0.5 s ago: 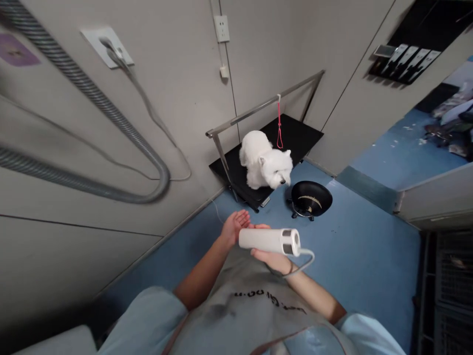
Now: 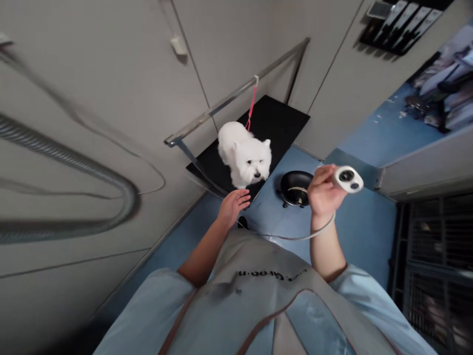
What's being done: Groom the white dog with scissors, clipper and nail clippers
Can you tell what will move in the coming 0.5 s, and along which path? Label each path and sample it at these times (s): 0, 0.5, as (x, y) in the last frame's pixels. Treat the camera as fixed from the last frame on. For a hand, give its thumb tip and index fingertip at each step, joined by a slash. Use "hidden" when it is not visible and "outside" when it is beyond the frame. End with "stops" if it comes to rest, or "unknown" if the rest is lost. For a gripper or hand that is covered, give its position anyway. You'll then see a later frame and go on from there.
white corded handheld pet dryer: (341, 178) (326, 159)
left hand: (239, 191)/(244, 191) (267, 157)/(274, 158)
right hand: (342, 177)/(332, 170) (326, 161)/(310, 158)

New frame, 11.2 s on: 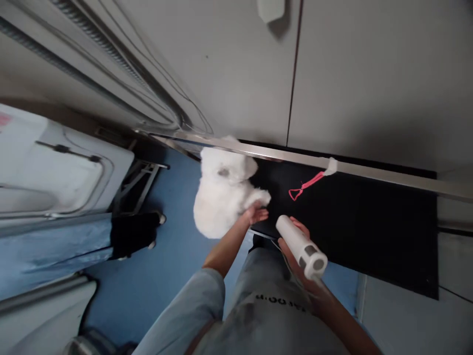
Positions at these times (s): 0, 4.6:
white corded handheld pet dryer: (300, 246) (78, 283)
left hand: (261, 205)/(263, 207) (75, 272)/(75, 258)
right hand: (280, 243)/(291, 225) (57, 300)/(82, 266)

